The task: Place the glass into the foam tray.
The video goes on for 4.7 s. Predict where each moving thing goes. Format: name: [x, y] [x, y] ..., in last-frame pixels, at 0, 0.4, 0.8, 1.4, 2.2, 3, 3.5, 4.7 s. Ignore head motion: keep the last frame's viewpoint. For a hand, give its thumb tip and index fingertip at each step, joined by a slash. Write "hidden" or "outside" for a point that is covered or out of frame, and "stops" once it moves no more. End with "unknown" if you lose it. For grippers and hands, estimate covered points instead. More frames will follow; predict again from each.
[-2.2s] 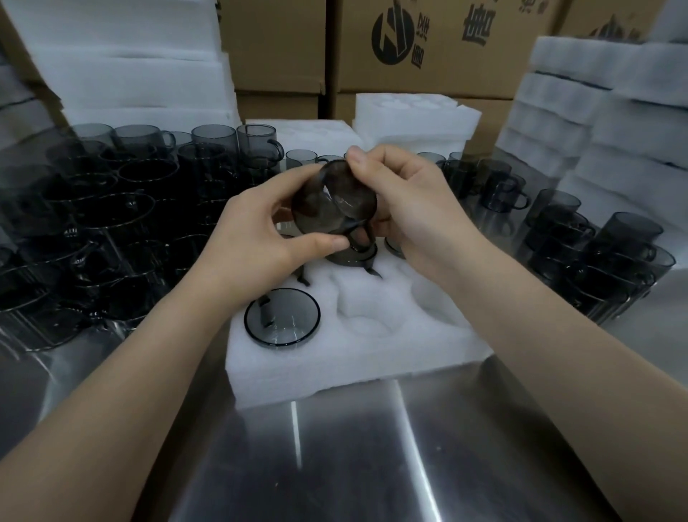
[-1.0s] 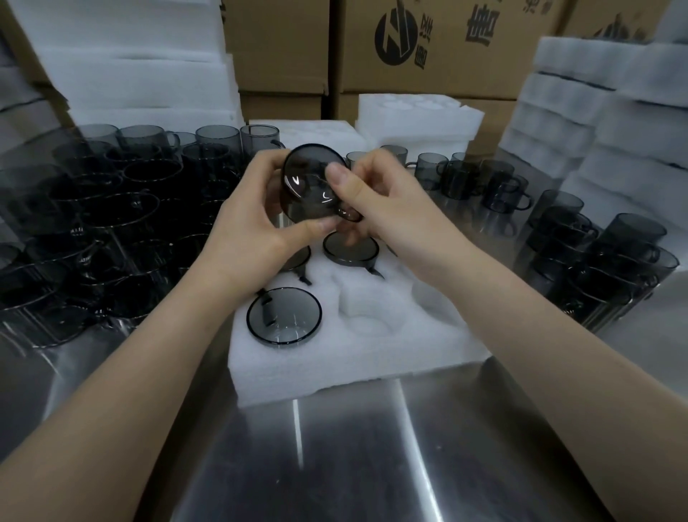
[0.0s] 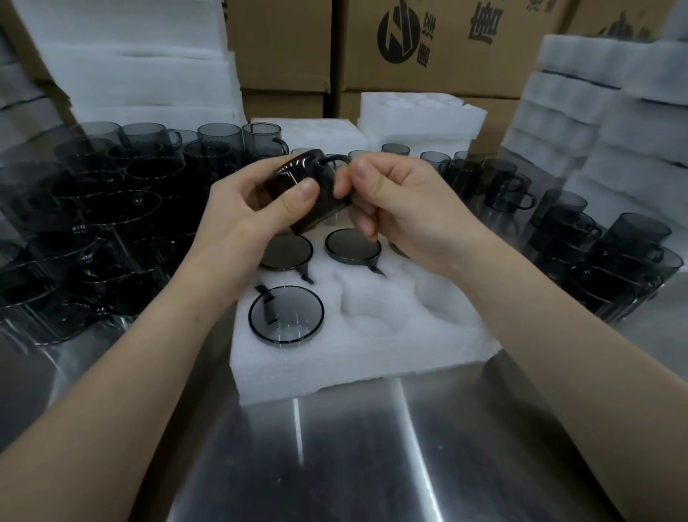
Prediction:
smoky glass mug: [306, 190] [322, 190] [332, 194] [355, 190] [357, 182] [370, 177] [330, 186] [376, 288]
left hand: [314, 185]/[316, 169] [346, 219]/[323, 135] [351, 232]/[337, 145] [359, 233]/[351, 135] [356, 229]/[350, 127] [367, 226]/[360, 134] [305, 129]/[317, 155] [302, 212]/[322, 213]
right hand: [351, 168]/[340, 198] [357, 141]/[362, 206] [341, 169]/[317, 168] [364, 143]/[327, 168] [367, 143]/[317, 176] [361, 162]/[334, 165] [328, 204]/[323, 124] [376, 310]/[318, 247]

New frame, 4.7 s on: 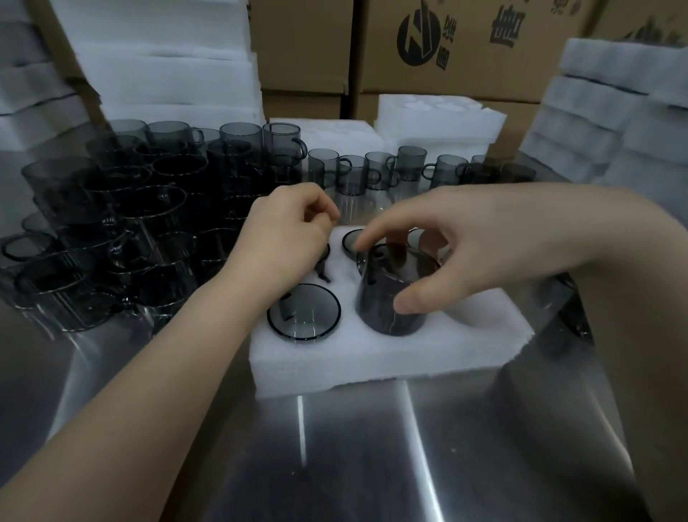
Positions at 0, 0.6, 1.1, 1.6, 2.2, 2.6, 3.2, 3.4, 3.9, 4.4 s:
smoky glass mug: [393, 288] [388, 300] [383, 302] [389, 307] stops
smoky glass mug: [587, 213] [587, 213] [587, 213] [573, 215] [566, 215] [564, 214] [437, 169] [354, 179] [334, 193] [350, 195]
left hand: [320, 212]/[340, 213] [321, 215]/[341, 218] [323, 216]/[341, 219] [322, 216]/[342, 221] [324, 217]/[344, 223] [324, 220]/[344, 224] [337, 219]/[344, 190] [374, 220]/[320, 140] [371, 223]/[351, 155] [376, 237]/[360, 149]
right hand: [395, 310]/[338, 246] [384, 340]/[330, 267] [374, 340]/[359, 281] [381, 240]/[385, 246] [546, 209]/[563, 203] [560, 206]/[569, 206] [457, 153]/[437, 142] [372, 170]/[367, 141] [338, 204]/[330, 154] [354, 150]/[373, 175]

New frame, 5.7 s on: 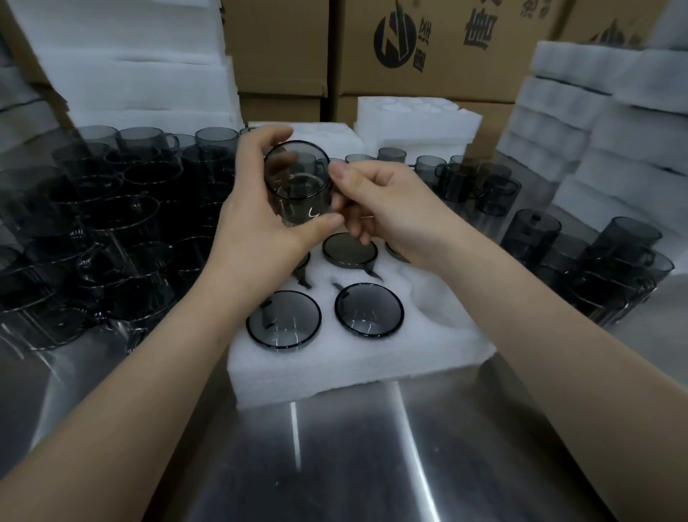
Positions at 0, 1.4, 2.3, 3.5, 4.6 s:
smoky glass mug: [299, 183] [305, 170] [318, 171] [331, 200] [344, 191]
left hand: [343, 215]/[293, 138] [301, 174]/[272, 124] [316, 191]/[306, 162] [353, 245]/[335, 145] [348, 234]/[349, 160]
right hand: [330, 165]/[338, 207] [321, 194]/[313, 136] [349, 178]/[321, 136] [341, 144]/[314, 186] [350, 138]/[312, 173]

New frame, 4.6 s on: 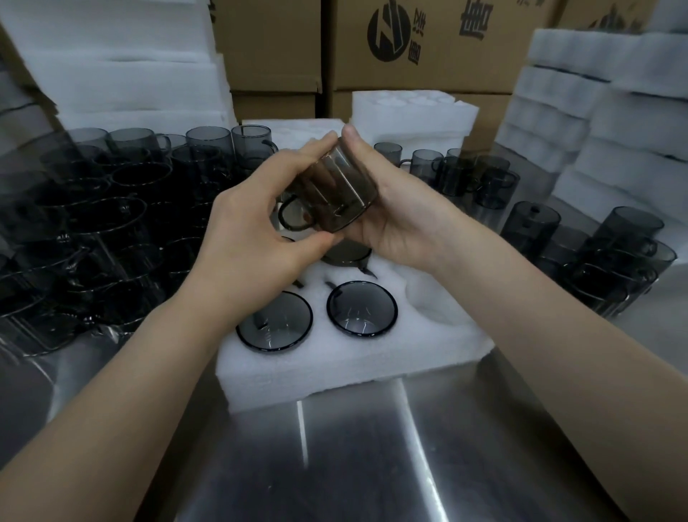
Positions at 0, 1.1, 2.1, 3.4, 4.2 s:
smoky glass mug: [334, 187] [323, 188] [328, 198] [443, 279] [437, 296]
left hand: [339, 231]/[338, 156] [360, 233]/[328, 140] [330, 205]/[320, 122] [345, 257]/[342, 231] [346, 254]/[343, 227]
right hand: [339, 133]/[302, 170] [335, 141]/[314, 175] [302, 193]/[300, 159] [467, 326]/[410, 256] [451, 347]/[407, 282]

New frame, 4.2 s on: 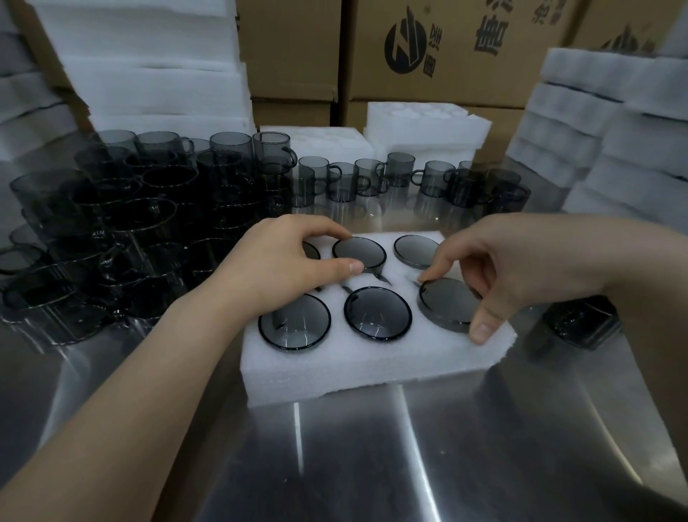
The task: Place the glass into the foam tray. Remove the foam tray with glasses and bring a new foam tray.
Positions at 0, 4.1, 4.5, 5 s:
empty white foam tray: [428, 125] hidden [390, 305] [370, 314]

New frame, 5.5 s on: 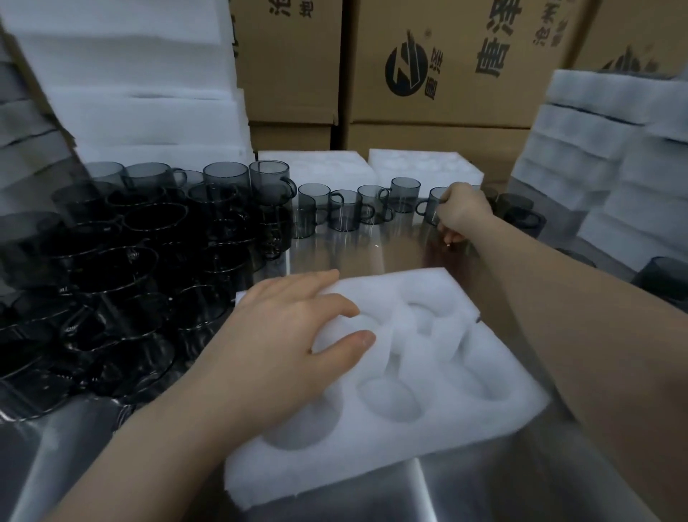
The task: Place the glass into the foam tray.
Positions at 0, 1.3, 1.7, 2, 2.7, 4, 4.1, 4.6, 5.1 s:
empty white foam tray: [382, 377] [379, 408] stops
smoky glass mug: [441, 207] [348, 261] [357, 263] [345, 260] [351, 262] [347, 248] [351, 260] [329, 240] [319, 236]
left hand: [369, 335]/[373, 297] [375, 300]/[363, 229] [389, 313]/[378, 232] [366, 306]/[358, 230] [382, 303]/[358, 233] [369, 280]/[349, 223] [368, 287]/[358, 230] [355, 293]/[308, 222] [321, 218]/[332, 229]
right hand: [453, 211]/[445, 213] [336, 277]/[355, 238] [342, 218]/[373, 241] [366, 242]/[350, 238] [374, 203]/[364, 238] [376, 252]/[352, 215] [356, 254]/[363, 226] [363, 224]/[357, 272] [371, 236]/[344, 247]

